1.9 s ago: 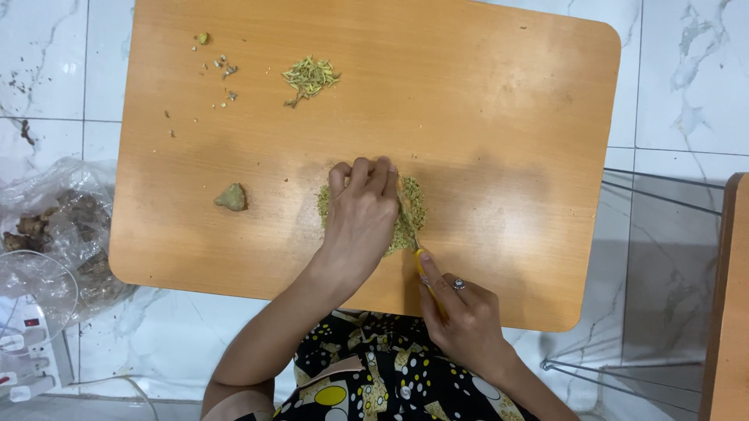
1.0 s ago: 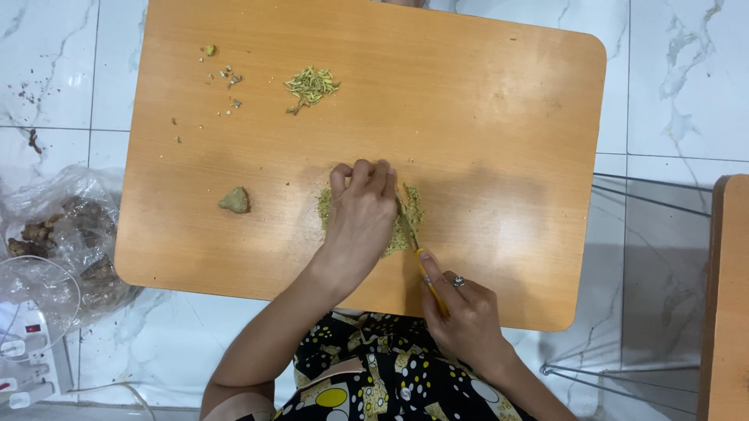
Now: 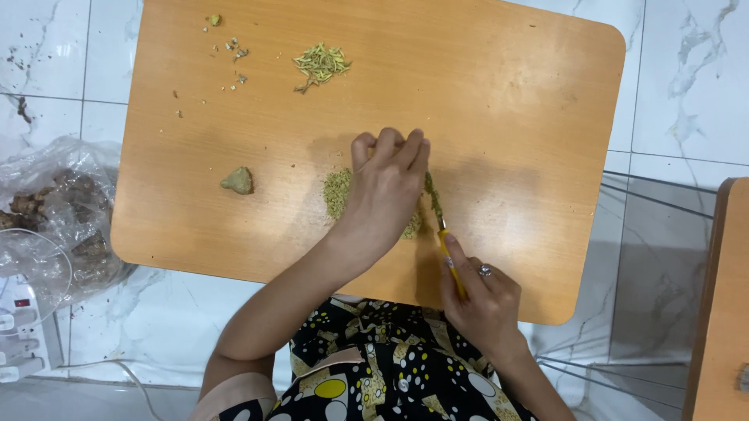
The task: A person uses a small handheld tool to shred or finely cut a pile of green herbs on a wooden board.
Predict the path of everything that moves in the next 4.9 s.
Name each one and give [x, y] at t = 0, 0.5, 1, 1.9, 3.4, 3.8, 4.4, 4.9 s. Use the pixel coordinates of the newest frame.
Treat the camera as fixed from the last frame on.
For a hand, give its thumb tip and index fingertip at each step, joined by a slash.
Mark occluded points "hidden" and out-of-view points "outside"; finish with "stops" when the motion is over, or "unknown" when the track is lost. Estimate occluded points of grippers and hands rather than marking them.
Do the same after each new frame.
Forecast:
small yellow-handled knife: [441, 226] [431, 231] [434, 218] [375, 239] [362, 241] stops
left hand: [416, 170]/[423, 139] [401, 179]/[405, 166] [399, 160]/[410, 153] [339, 191]/[342, 170] [326, 202]/[320, 165] stops
right hand: [452, 266]/[450, 234] [447, 272]/[441, 239] [451, 254]/[441, 230] [396, 281]/[386, 251] [386, 281]/[373, 253] [390, 283]/[380, 260] [385, 286]/[376, 258] [379, 278]/[367, 246]

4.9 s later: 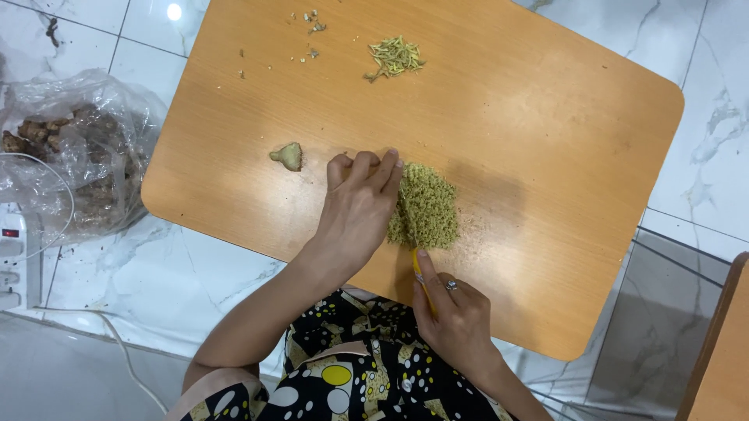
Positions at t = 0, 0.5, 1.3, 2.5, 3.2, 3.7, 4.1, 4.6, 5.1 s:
small yellow-handled knife: [414, 244] [410, 251] [404, 245] [392, 252] [393, 249] [406, 253] [409, 257] [445, 250] [471, 239]
left hand: [390, 193]/[394, 161] [372, 211]/[382, 170] [370, 206]/[375, 164] [361, 209]/[363, 170] [359, 210]/[360, 175] [372, 205]/[375, 176] [361, 219]/[374, 186] [384, 207]/[391, 193] [391, 217]/[403, 220]
right hand: [422, 283]/[421, 249] [424, 290]/[417, 258] [417, 285]/[413, 250] [410, 288]/[401, 256] [409, 287]/[402, 257] [421, 293]/[425, 268] [427, 295]/[427, 268] [477, 276]/[474, 258] [498, 251]/[503, 239]

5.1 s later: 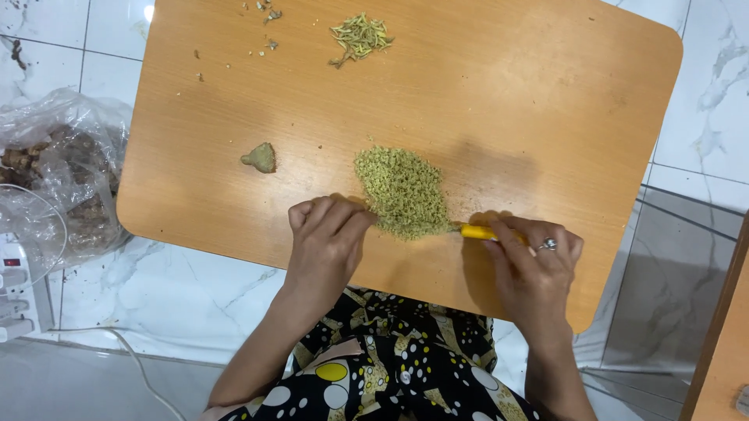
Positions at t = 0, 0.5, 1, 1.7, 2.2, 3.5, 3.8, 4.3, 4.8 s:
small yellow-handled knife: [453, 229] [456, 233] [452, 229] [456, 230] [458, 235] [456, 241] [459, 248] [453, 241] [451, 231]
left hand: [365, 216]/[377, 219] [364, 225]/[379, 226] [365, 210]/[380, 216] [370, 216]/[384, 221] [372, 226]/[387, 229] [367, 227]/[385, 232] [370, 234]/[385, 237] [368, 227]/[383, 231] [363, 214]/[381, 218]
right hand: [485, 236]/[488, 223] [479, 235]/[471, 227] [478, 232]/[469, 224] [474, 233]/[474, 226] [477, 236]/[474, 230] [474, 245]/[471, 235] [478, 251]/[475, 243] [470, 243]/[469, 234] [470, 234]/[468, 227]

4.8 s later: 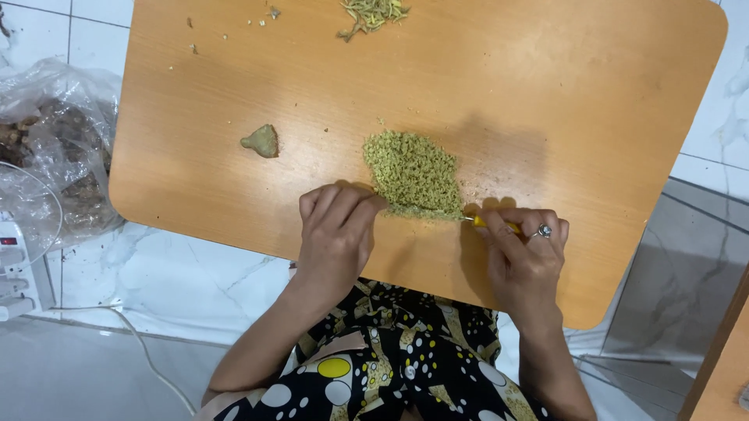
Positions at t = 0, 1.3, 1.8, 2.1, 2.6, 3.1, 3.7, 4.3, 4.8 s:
small yellow-handled knife: [462, 218] [467, 214] [472, 202] [468, 211] [468, 202] [470, 202] [463, 205] [466, 196] [466, 189]
left hand: [371, 198]/[389, 203] [375, 192]/[391, 201] [375, 186]/[392, 192] [374, 191]/[390, 198] [374, 184]/[392, 191] [367, 184]/[385, 188] [367, 188]/[382, 193] [373, 179]/[386, 186] [371, 169]/[384, 177]
right hand: [481, 221]/[480, 214] [484, 218]/[480, 209] [494, 204]/[488, 194] [489, 215]/[485, 206] [487, 204]/[484, 195] [494, 209]/[489, 194] [492, 208]/[484, 203] [495, 202]/[485, 193] [493, 193]/[483, 185]

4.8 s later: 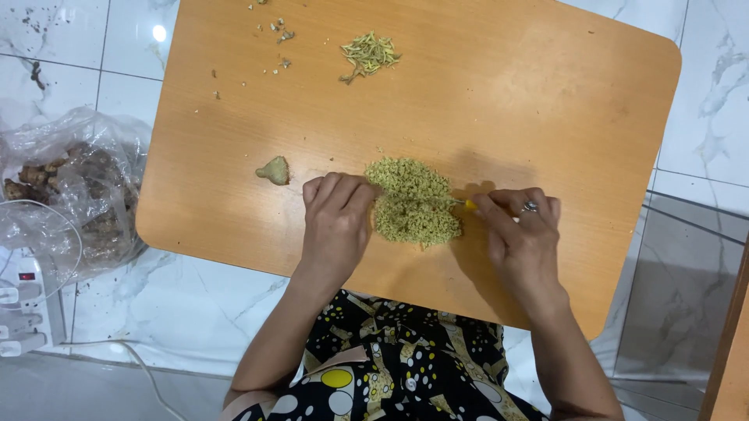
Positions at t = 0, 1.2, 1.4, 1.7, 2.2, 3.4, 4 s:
small yellow-handled knife: [456, 202] [458, 203] [459, 200] [456, 194] [461, 195] [454, 187] [449, 196]
right hand: [482, 206]/[473, 199] [482, 207]/[471, 199] [487, 203]/[477, 195] [481, 197]/[469, 189] [487, 200]/[476, 191] [477, 189]/[466, 181] [481, 199]/[460, 192]

